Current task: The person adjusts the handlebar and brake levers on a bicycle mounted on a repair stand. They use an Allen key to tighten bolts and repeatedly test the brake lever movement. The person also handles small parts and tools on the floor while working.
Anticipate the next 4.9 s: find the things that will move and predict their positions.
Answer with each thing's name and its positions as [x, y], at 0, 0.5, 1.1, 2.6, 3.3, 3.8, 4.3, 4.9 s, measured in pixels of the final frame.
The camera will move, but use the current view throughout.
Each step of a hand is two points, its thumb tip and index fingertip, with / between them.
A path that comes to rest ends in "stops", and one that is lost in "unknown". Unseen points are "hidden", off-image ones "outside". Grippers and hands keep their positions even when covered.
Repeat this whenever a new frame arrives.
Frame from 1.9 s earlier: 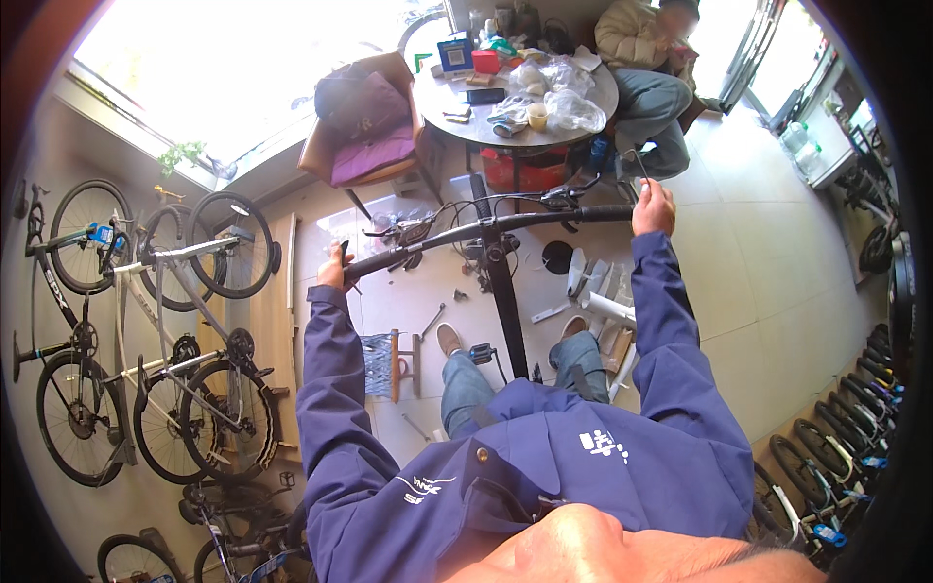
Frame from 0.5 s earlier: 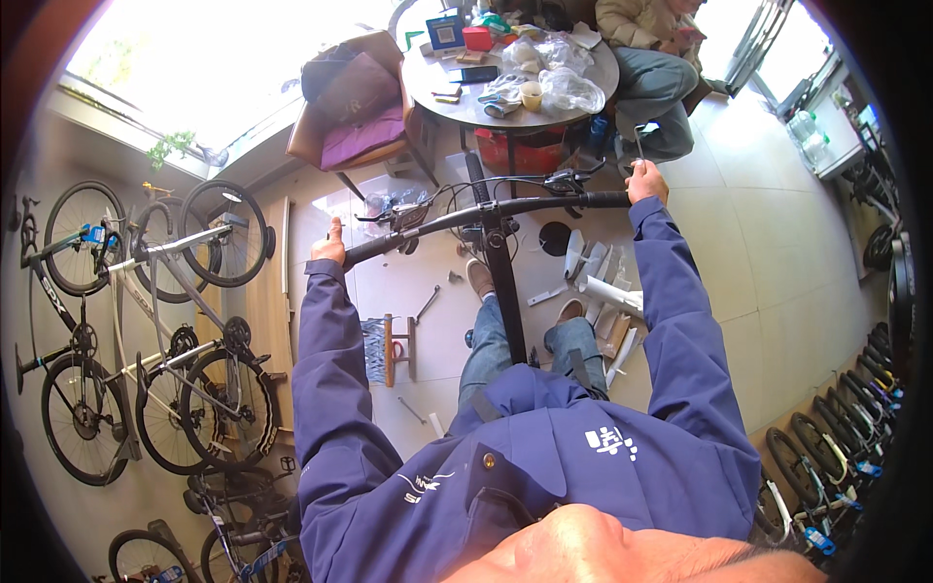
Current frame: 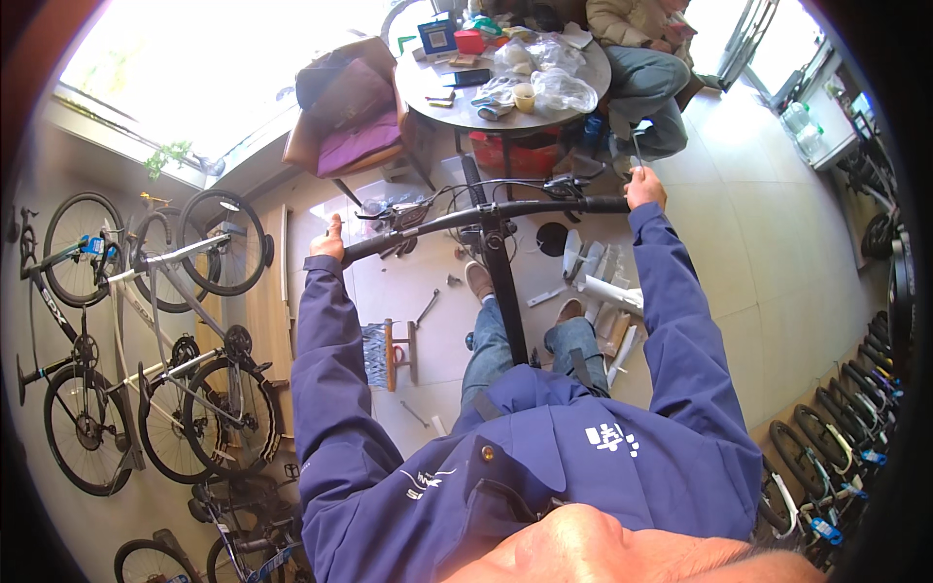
dark metal Allen key: [639, 152] [632, 143] stops
left hand: [335, 216]/[334, 245] [334, 221]/[336, 251] [331, 227]/[334, 256] [320, 232]/[337, 255] [334, 247]/[324, 228] [330, 233]/[332, 244] [324, 230]/[336, 255] [323, 230]/[338, 255]

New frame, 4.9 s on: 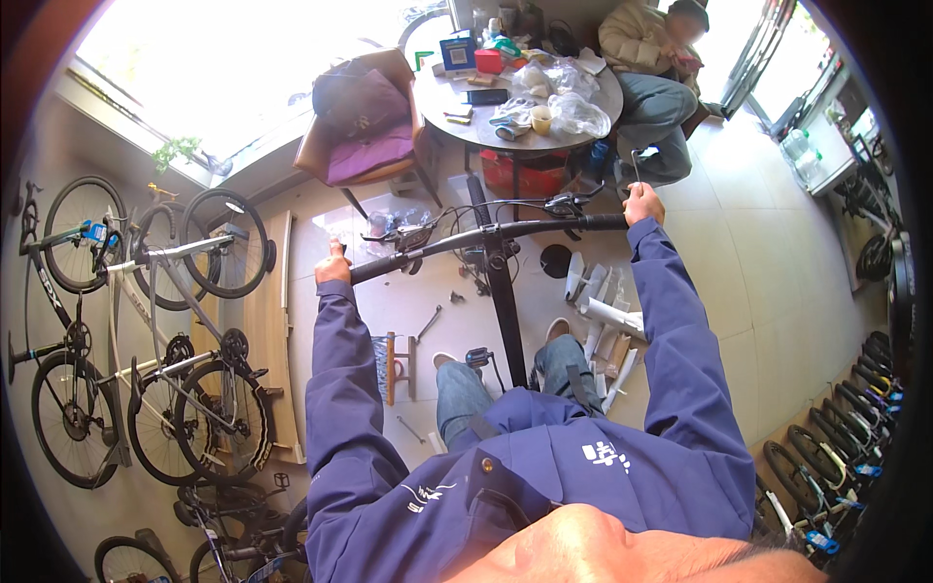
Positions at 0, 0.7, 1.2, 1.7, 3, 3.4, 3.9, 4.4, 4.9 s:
dark metal Allen key: [636, 168] [594, 174] [578, 177] [585, 176] [581, 174] [600, 180] [540, 264] [523, 270] [519, 277]
left hand: [334, 237]/[347, 264] [374, 281]/[361, 238] [365, 269]/[370, 239] [393, 268]/[383, 234] [392, 256]/[379, 231] [387, 259]/[379, 231] [391, 257]/[381, 229] stops
right hand: [636, 184]/[630, 188] [596, 225]/[595, 185] [603, 224]/[582, 191] [601, 214]/[589, 187] [601, 213]/[587, 185] [589, 236]/[594, 197] [539, 271]/[541, 256] [527, 272]/[526, 264] [521, 269]/[519, 261]

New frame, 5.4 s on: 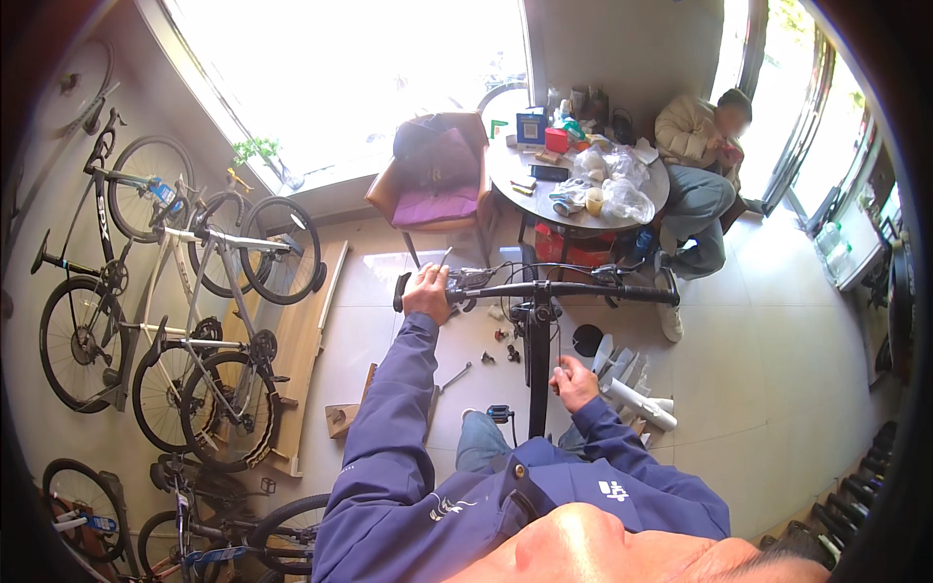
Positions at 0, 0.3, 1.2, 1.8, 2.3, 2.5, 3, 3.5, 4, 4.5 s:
dark metal Allen key: [558, 345] [563, 342] [561, 318] [566, 348] [564, 344] [563, 350] [562, 350] [559, 347] [558, 335] [562, 336]
right hand: [557, 364]/[557, 357] [559, 376]/[561, 364] [562, 306]/[557, 309] [570, 323]/[569, 312] [565, 321]/[562, 320] [564, 324]/[560, 323] [563, 325]/[558, 324] [559, 330]/[557, 326] [546, 347]/[547, 350] [547, 350]/[550, 359]

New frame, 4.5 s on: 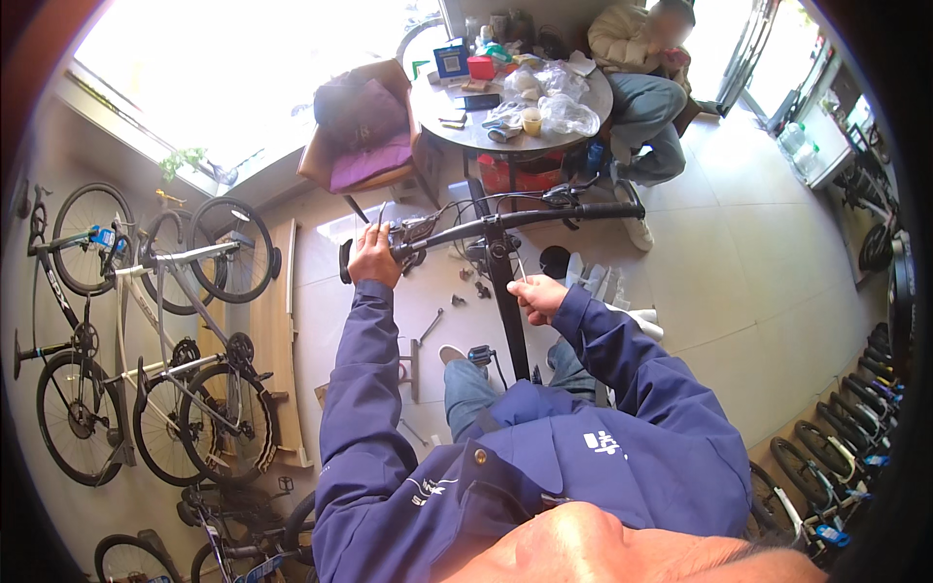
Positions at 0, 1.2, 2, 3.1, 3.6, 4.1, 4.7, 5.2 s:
dark metal Allen key: [520, 270] [514, 248] [516, 237] [493, 226] [494, 224] [488, 234] [495, 292] [491, 297]
thin silver Allen key: [382, 214] [385, 217] [383, 215] [500, 290] [503, 285] [505, 289] [482, 286] [479, 285]
left hand: [394, 250]/[386, 224] [393, 253]/[388, 227] [402, 249]/[387, 219] [489, 257]/[490, 252] [491, 254]/[491, 252] [494, 255]/[496, 253] [491, 273]/[496, 269] [490, 265]/[487, 256]
right hand: [508, 288]/[513, 296] [518, 233]/[520, 243] [514, 221]/[516, 222] [487, 214]/[487, 216] [484, 211]/[484, 213] [478, 222]/[479, 218] [497, 310]/[499, 301] [491, 303]/[498, 296]

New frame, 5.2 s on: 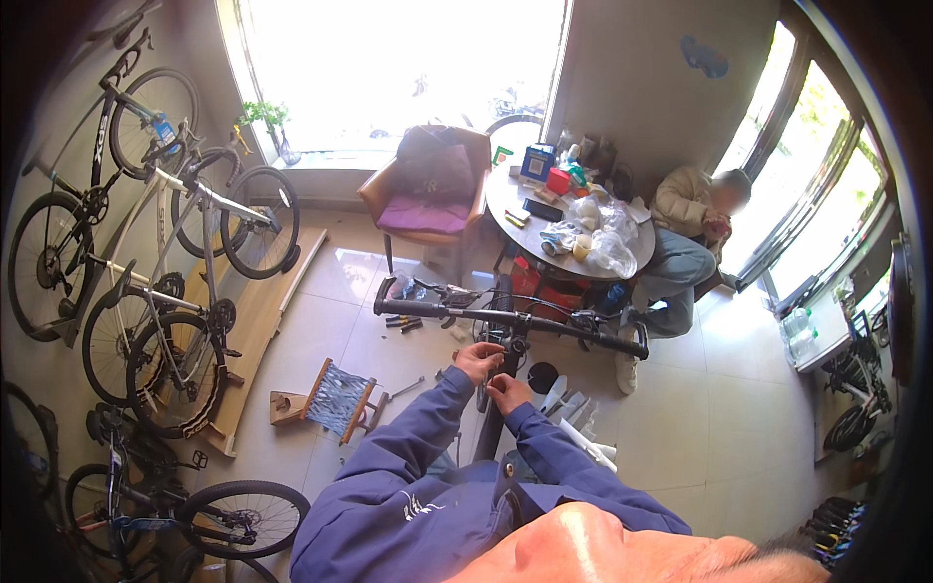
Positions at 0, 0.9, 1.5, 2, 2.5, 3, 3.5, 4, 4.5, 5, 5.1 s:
dark metal Allen key: [488, 383] [521, 324] [524, 319] [520, 325] [508, 352] [497, 340] [497, 356] [493, 374] [496, 373] [517, 330] [517, 330]
thin silver Allen key: [483, 369] [499, 376] [498, 353] [494, 351] [494, 352] [487, 371] [485, 375] [482, 376] [481, 363] [497, 375] [498, 376]
right hand: [486, 388]/[494, 385] [519, 320]/[527, 316] [521, 303]/[521, 305] [519, 299]/[514, 300] [514, 354]/[510, 351] [490, 339]/[501, 356] [491, 374]/[498, 374] [485, 373]/[491, 371] [496, 380]/[498, 378] [517, 335]/[529, 330] [517, 332]/[528, 327]

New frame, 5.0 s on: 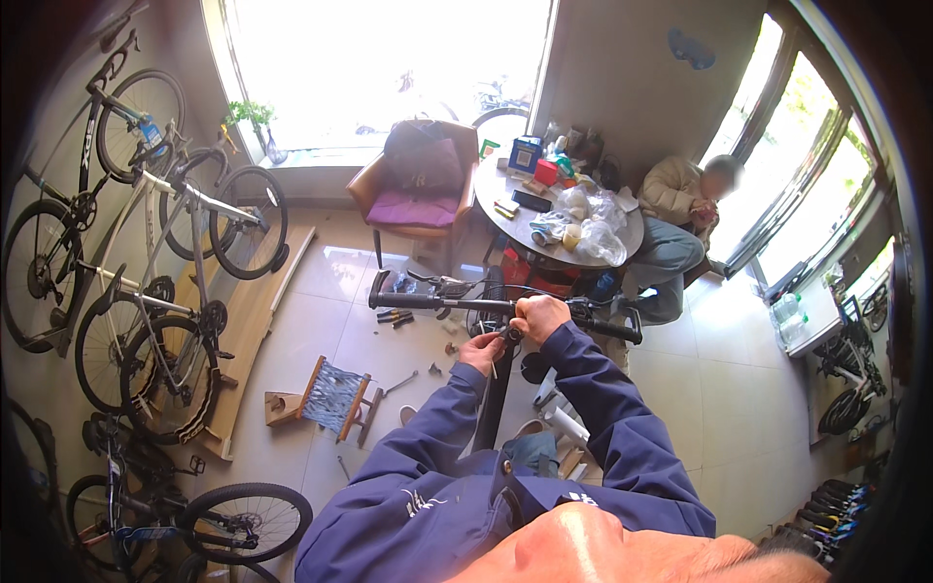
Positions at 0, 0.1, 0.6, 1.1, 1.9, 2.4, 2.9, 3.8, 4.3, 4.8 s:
dark metal Allen key: [512, 319] [512, 319] [516, 317] [507, 323] [508, 335] [503, 349] [489, 357] [523, 352] stops
thin silver Allen key: [493, 364] [493, 365] [493, 361] [491, 337] [502, 353] [493, 349] [479, 366] [443, 359] [432, 384] [433, 389]
left hand: [499, 337]/[499, 333] [500, 338]/[499, 334] [504, 339]/[503, 336] [506, 342]/[505, 340] [504, 331]/[507, 346] [504, 345]/[506, 351] [498, 341]/[497, 349] [460, 382]/[460, 375] [446, 405]/[447, 398] [448, 409]/[449, 403]
right hand: [513, 324]/[524, 319] [512, 321]/[523, 315] [513, 314]/[524, 308] [510, 321]/[515, 317] [503, 343]/[514, 334] [498, 356]/[497, 364] [488, 358]/[484, 370] [527, 350]/[527, 341] stops

